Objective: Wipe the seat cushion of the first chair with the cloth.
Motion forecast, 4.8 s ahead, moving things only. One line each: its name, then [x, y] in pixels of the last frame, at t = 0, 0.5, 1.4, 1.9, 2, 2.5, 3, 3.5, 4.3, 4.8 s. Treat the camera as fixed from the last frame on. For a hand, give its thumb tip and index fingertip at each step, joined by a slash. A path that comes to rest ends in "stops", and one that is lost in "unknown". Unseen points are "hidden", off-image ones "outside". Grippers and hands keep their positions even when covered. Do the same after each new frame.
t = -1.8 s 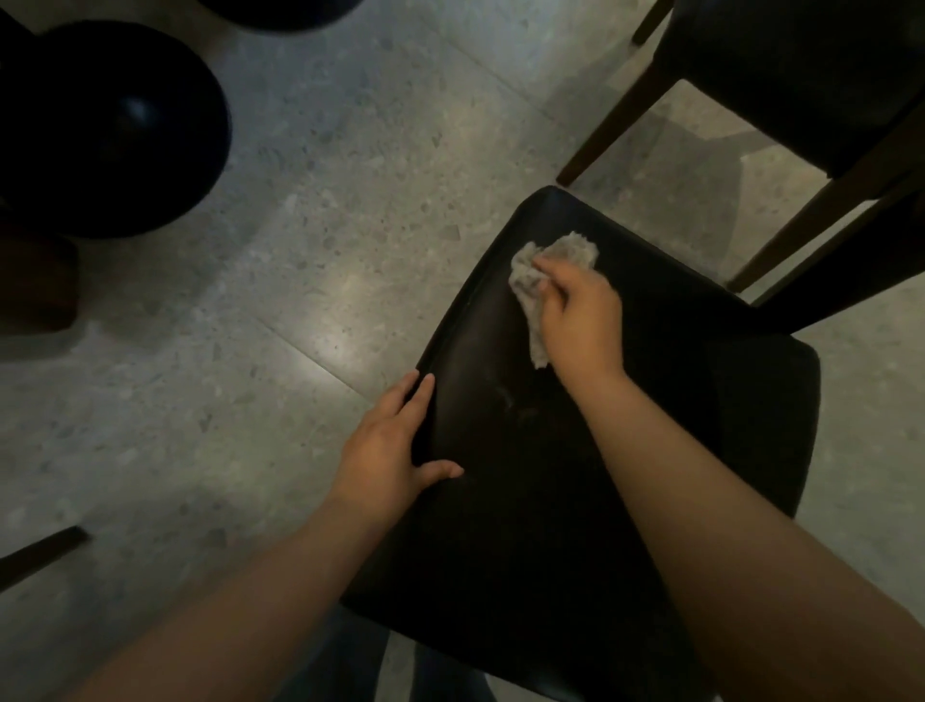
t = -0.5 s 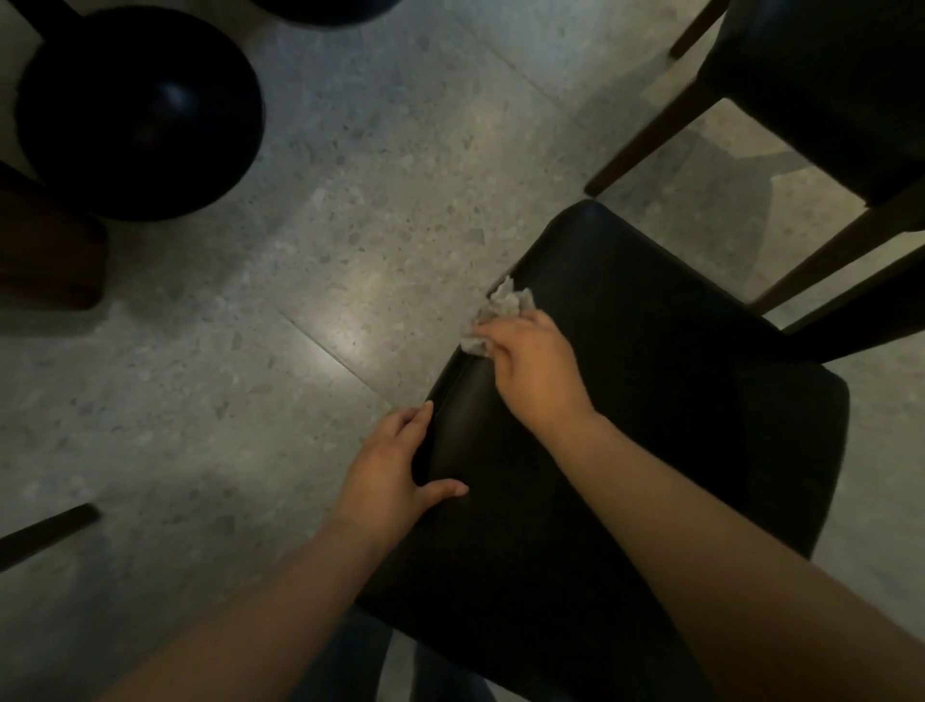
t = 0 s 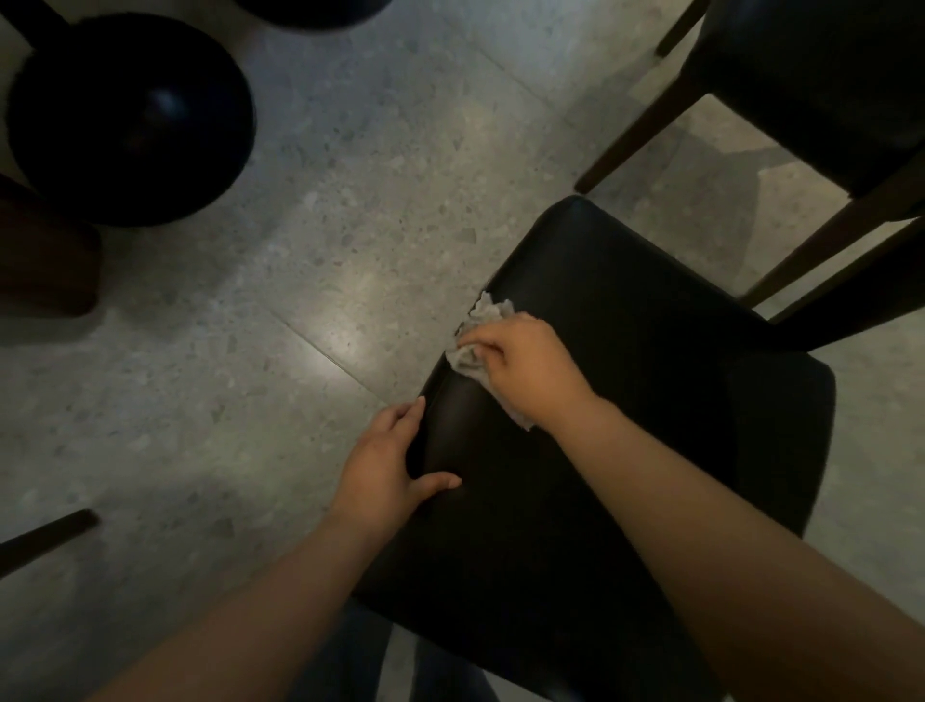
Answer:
crumpled light gray cloth: [481, 342] [618, 378] [768, 607] outside outside hidden hidden hidden hidden hidden
left hand: [461, 476]/[421, 390] [465, 482]/[448, 395] [604, 553]/[602, 471] outside/[802, 566] unknown
right hand: [481, 341]/[457, 332] [628, 371]/[619, 339] [806, 590]/[793, 548] outside outside unknown

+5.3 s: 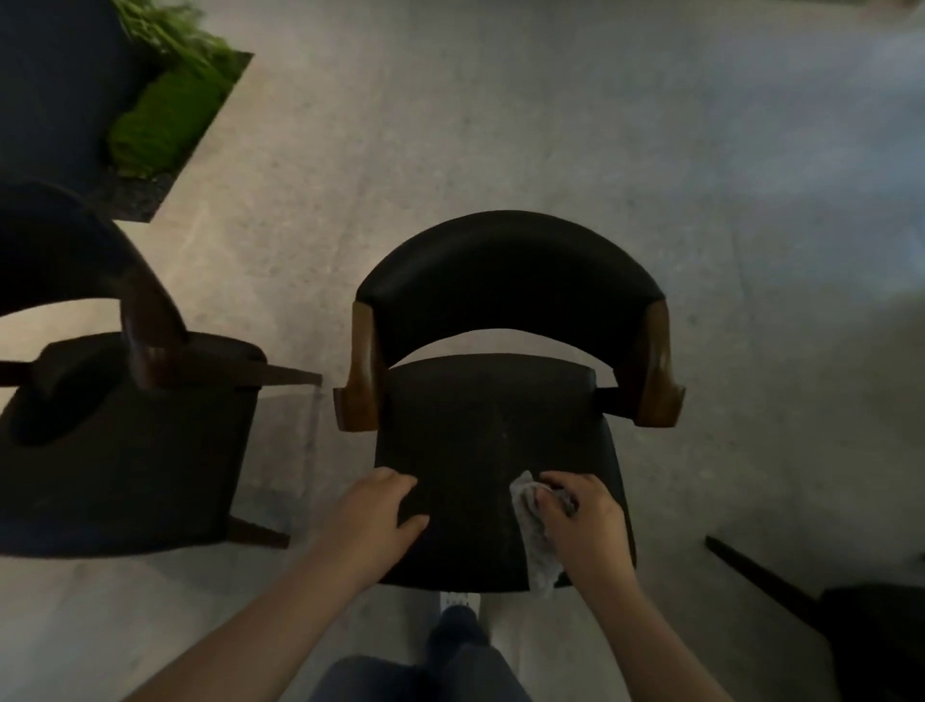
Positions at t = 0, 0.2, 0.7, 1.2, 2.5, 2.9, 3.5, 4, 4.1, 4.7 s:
crumpled light gray cloth: [536, 520] [548, 505] [532, 475] [537, 439] [578, 371] [552, 380] [546, 377] [535, 386] stops
left hand: [432, 509]/[425, 464] [453, 484]/[450, 446] [462, 439]/[465, 413] [473, 425]/[472, 398] [485, 422]/[485, 384] stops
right hand: [539, 486]/[543, 465] [555, 471]/[559, 456] [535, 456]/[570, 444] [537, 435]/[559, 419] [563, 377]/[577, 362] [557, 394]/[551, 377] [551, 388]/[547, 371] [539, 388]/[536, 371] [550, 378]/[547, 362] [544, 380]/[539, 368]

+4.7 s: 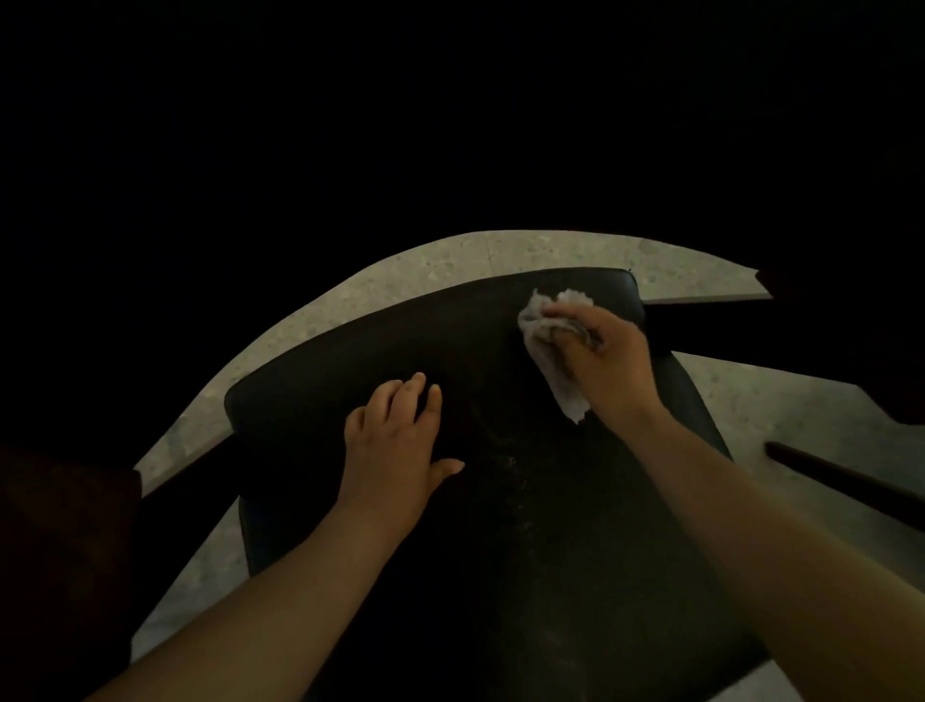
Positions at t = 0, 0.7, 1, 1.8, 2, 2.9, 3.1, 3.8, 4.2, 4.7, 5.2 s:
crumpled light gray cloth: [552, 340] [514, 274] [498, 305] [475, 307] [446, 293] [463, 381] [465, 324] [509, 334] [547, 333] [586, 359] [592, 408]
left hand: [463, 450]/[440, 371] [463, 448]/[438, 369] [462, 448]/[437, 369] [462, 447]/[432, 367] [459, 443]/[413, 371] [436, 459]/[404, 394] [437, 457]/[403, 394] [437, 458]/[404, 395] [469, 475]/[433, 395] [500, 506]/[455, 393] [495, 509]/[455, 395]
right hand: [561, 327]/[544, 304] [497, 290]/[502, 263] [487, 326]/[476, 305] [488, 304]/[471, 293] [443, 295]/[433, 277] [472, 391]/[449, 390] [478, 330]/[458, 321] [514, 348]/[492, 337] [562, 340]/[538, 327] [599, 369]/[578, 352] [605, 417]/[584, 400]

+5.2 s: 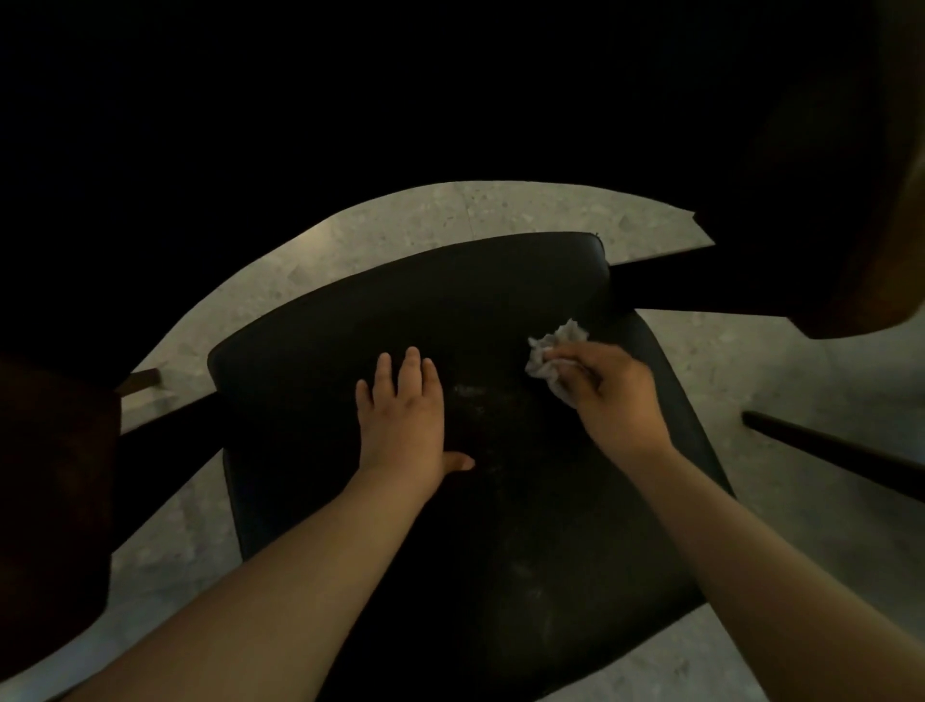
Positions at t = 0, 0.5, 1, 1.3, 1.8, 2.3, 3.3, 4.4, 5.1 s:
crumpled light gray cloth: [555, 358] [572, 371] [599, 369] [631, 331] [667, 359] [666, 366] [632, 402] [669, 431] [681, 453]
left hand: [466, 456]/[427, 351] [468, 457]/[429, 351] [468, 457]/[429, 351] [469, 458]/[429, 352] [468, 458]/[430, 352] [468, 456]/[430, 350] [468, 456]/[430, 350] [489, 503]/[446, 387] [484, 509]/[445, 391]
right hand: [568, 366]/[547, 351] [579, 371]/[564, 360] [600, 376]/[591, 357] [646, 327]/[636, 316] [681, 359]/[673, 336] [677, 370]/[668, 349] [642, 406]/[630, 382] [684, 435]/[677, 408] [696, 457]/[689, 432]

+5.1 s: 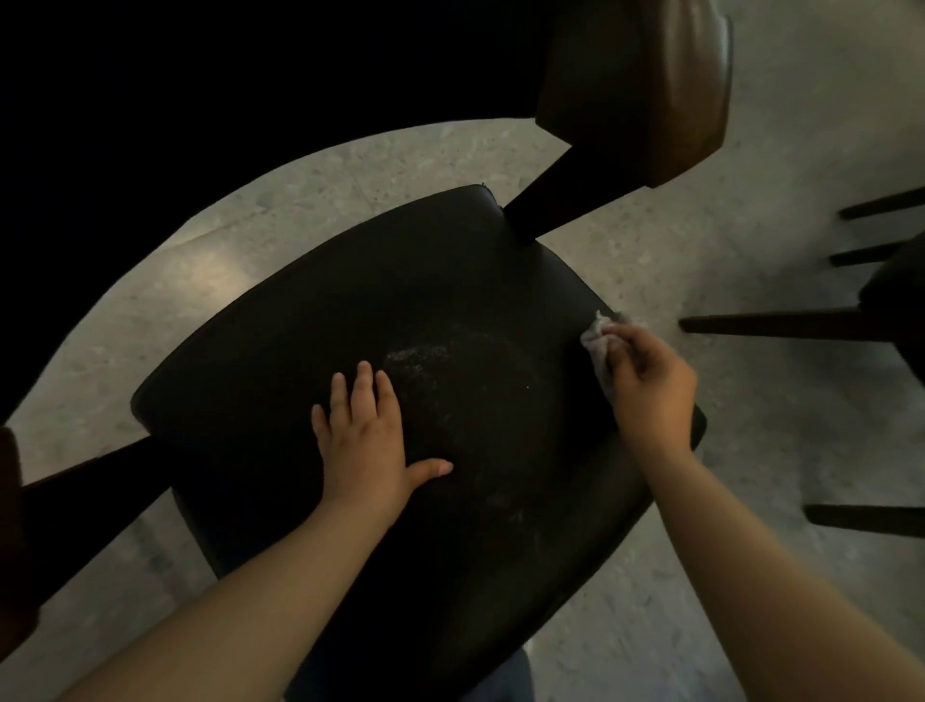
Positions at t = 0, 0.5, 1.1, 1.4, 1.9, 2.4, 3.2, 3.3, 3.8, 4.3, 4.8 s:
crumpled light gray cloth: [604, 344] [588, 358] [574, 391] [646, 362] [617, 404] [623, 425] [675, 448] [683, 453] [665, 467] [604, 501] [567, 415]
left hand: [449, 458]/[379, 362] [447, 458]/[380, 363] [448, 458]/[380, 363] [474, 486]/[415, 388] [482, 504]/[420, 405] stops
right hand: [617, 343]/[606, 324] [582, 374]/[570, 349] [577, 392]/[561, 374] [654, 365]/[639, 350] [627, 407]/[609, 387] [625, 433]/[617, 406] [671, 451]/[661, 445] [682, 440]/[672, 433] [663, 474]/[648, 464] [604, 492]/[603, 475] [561, 417]/[554, 397]

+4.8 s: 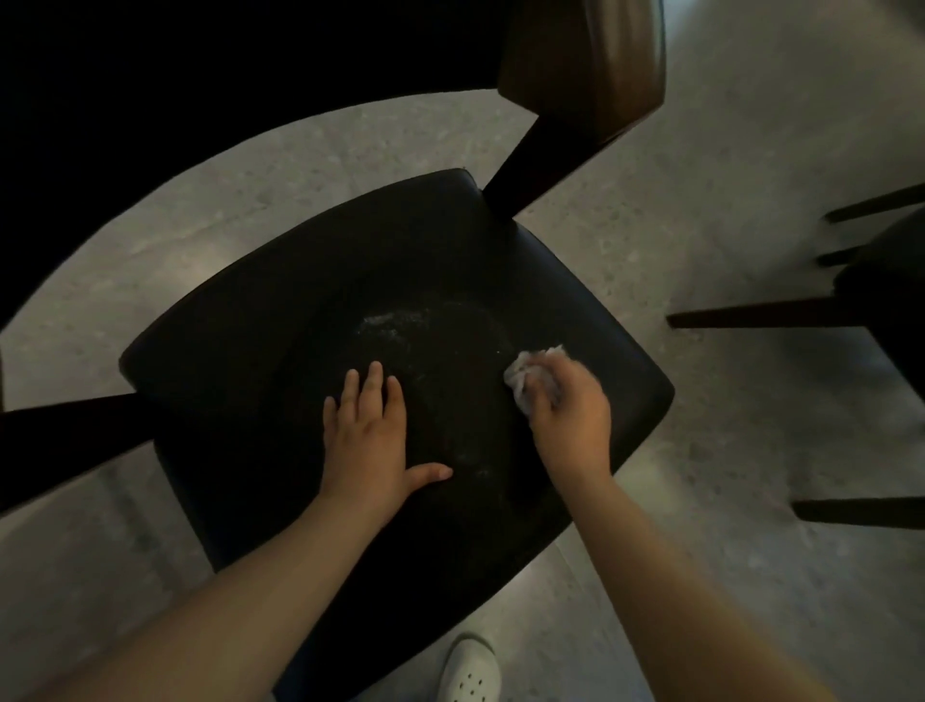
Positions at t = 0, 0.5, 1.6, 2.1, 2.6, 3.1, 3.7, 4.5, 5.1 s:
crumpled light gray cloth: [532, 375] [512, 338] [475, 307] [470, 277] [439, 279] [392, 262] [362, 273] [344, 304] [346, 317]
left hand: [447, 464]/[391, 369] [448, 461]/[390, 367] [407, 438]/[349, 358] [402, 437]/[341, 360] [402, 436]/[341, 361] [402, 436]/[338, 362] [383, 434]/[322, 357] [360, 455]/[298, 383] [347, 521]/[309, 461]
right hand: [526, 377]/[520, 358] [510, 342]/[501, 327] [480, 310]/[473, 294] [475, 275]/[467, 261] [441, 286]/[425, 273] [394, 255]/[379, 247] [366, 271]/[343, 256] [349, 318]/[320, 305] [348, 351]/[317, 331]

